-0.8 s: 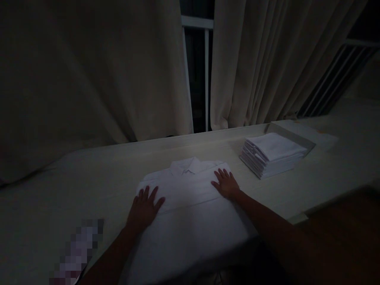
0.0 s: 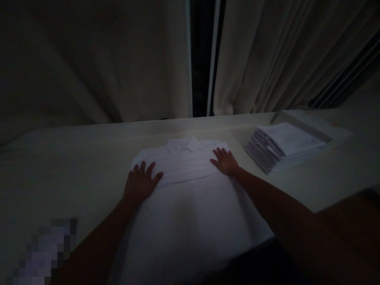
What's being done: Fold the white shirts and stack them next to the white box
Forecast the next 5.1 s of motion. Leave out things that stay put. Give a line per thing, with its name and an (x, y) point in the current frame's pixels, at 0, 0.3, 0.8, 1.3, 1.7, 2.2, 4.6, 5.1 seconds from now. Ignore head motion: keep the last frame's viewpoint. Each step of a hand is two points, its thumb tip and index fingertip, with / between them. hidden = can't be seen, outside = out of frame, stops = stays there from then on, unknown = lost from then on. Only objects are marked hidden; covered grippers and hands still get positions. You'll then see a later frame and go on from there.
white collared shirt: (186, 210) (188, 207) (194, 208) (186, 221) (178, 224) (186, 212) (194, 267) outside
left hand: (161, 176)/(153, 163) (162, 171)/(154, 159) (156, 223)/(138, 207) outside/(111, 269) outside/(108, 273) (232, 201)/(229, 184) outside unknown
right hand: (212, 160)/(214, 151) (210, 156)/(212, 147) (164, 183)/(161, 171) (117, 201)/(122, 183) (162, 223)/(164, 197) (247, 205)/(247, 190) outside/(294, 284) outside

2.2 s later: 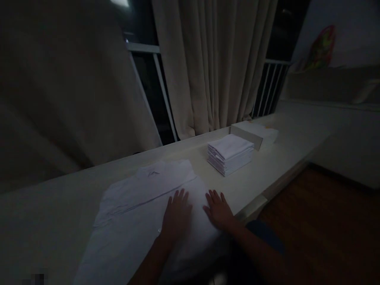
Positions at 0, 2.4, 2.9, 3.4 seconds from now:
white collared shirt: (151, 228) (155, 267) outside outside
left hand: (190, 207)/(188, 195) outside unknown
right hand: (205, 207)/(206, 195) (236, 253)/(235, 254) (273, 274)/(263, 245) outside

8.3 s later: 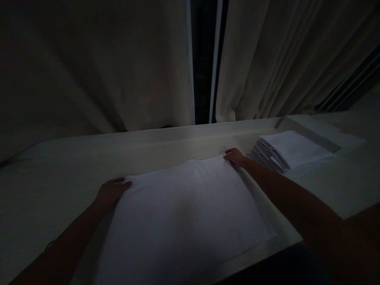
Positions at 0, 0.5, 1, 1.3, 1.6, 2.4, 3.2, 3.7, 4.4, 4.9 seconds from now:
white collared shirt: (184, 218) (186, 212) (188, 215) (189, 218) (191, 215) (191, 213) (190, 221) (187, 220) (193, 214) (209, 219)
right hand: (224, 156)/(225, 154) (229, 158)/(234, 154) (245, 181)/(249, 174) (260, 213)/(262, 214) (266, 210)/(265, 209) (263, 207)/(263, 206) outside/(206, 263) (259, 246)/(262, 219) (232, 246)/(232, 219) (249, 240)/(246, 224)

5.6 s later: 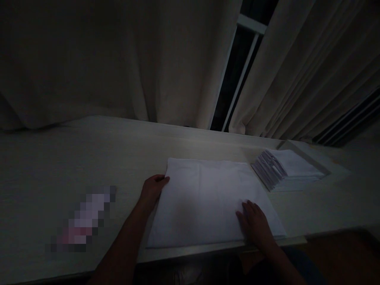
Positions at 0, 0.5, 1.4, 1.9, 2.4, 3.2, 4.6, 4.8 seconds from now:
white collared shirt: (211, 201) (211, 200) (212, 198) (212, 197) (208, 198) (204, 196) (209, 196) (212, 192)
left hand: (170, 178)/(168, 178) (171, 178)/(166, 183) (173, 206)/(177, 189) (179, 205)/(168, 187) (177, 203)/(167, 186) (177, 219)/(178, 201) (256, 243)/(262, 222) (273, 238)/(277, 219)
right hand: (239, 214)/(242, 204) (233, 214)/(236, 202) (160, 199)/(160, 185) (156, 172)/(162, 162) (154, 171)/(159, 159) (176, 214)/(179, 196) (254, 213)/(254, 197) (253, 214)/(252, 199)

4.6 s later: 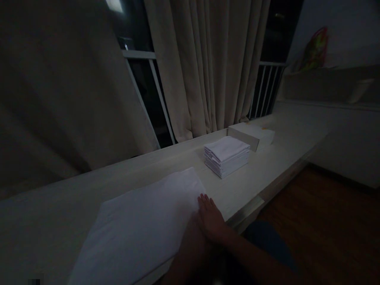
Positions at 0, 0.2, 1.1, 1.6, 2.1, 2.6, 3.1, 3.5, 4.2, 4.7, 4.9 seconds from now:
white collared shirt: (145, 226) (148, 220) (150, 220) (149, 224) (147, 228) (147, 231) (143, 230) (150, 231) (142, 232) (145, 234) (150, 227)
left hand: (206, 240)/(207, 218) (221, 225)/(221, 206) (222, 231)/(218, 206) (200, 226)/(199, 207) (181, 250)/(182, 223) (180, 251)/(181, 223) (179, 252)/(179, 224) unknown
right hand: (196, 214)/(199, 198) (196, 216)/(198, 201) (185, 176)/(193, 168) (177, 179)/(180, 169) (150, 202)/(148, 193) (114, 234)/(112, 219) (143, 222)/(142, 208) (160, 187)/(161, 178) (179, 216)/(174, 201) (218, 217)/(217, 199) (212, 232)/(209, 208)

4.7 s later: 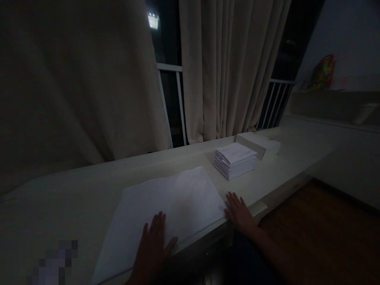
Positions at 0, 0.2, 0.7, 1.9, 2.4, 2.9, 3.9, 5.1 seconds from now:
white collared shirt: (165, 215) (169, 210) (167, 218) (172, 230) (163, 215) (168, 216) stops
left hand: (172, 238)/(166, 216) (135, 267)/(125, 240) outside/(120, 262) outside/(82, 279) unknown
right hand: (226, 210)/(226, 195) (221, 221)/(219, 201) (227, 227)/(219, 209) (243, 212)/(237, 208) (216, 154)/(216, 150) (208, 188)/(208, 179) (190, 237)/(191, 229) (190, 229)/(187, 227)

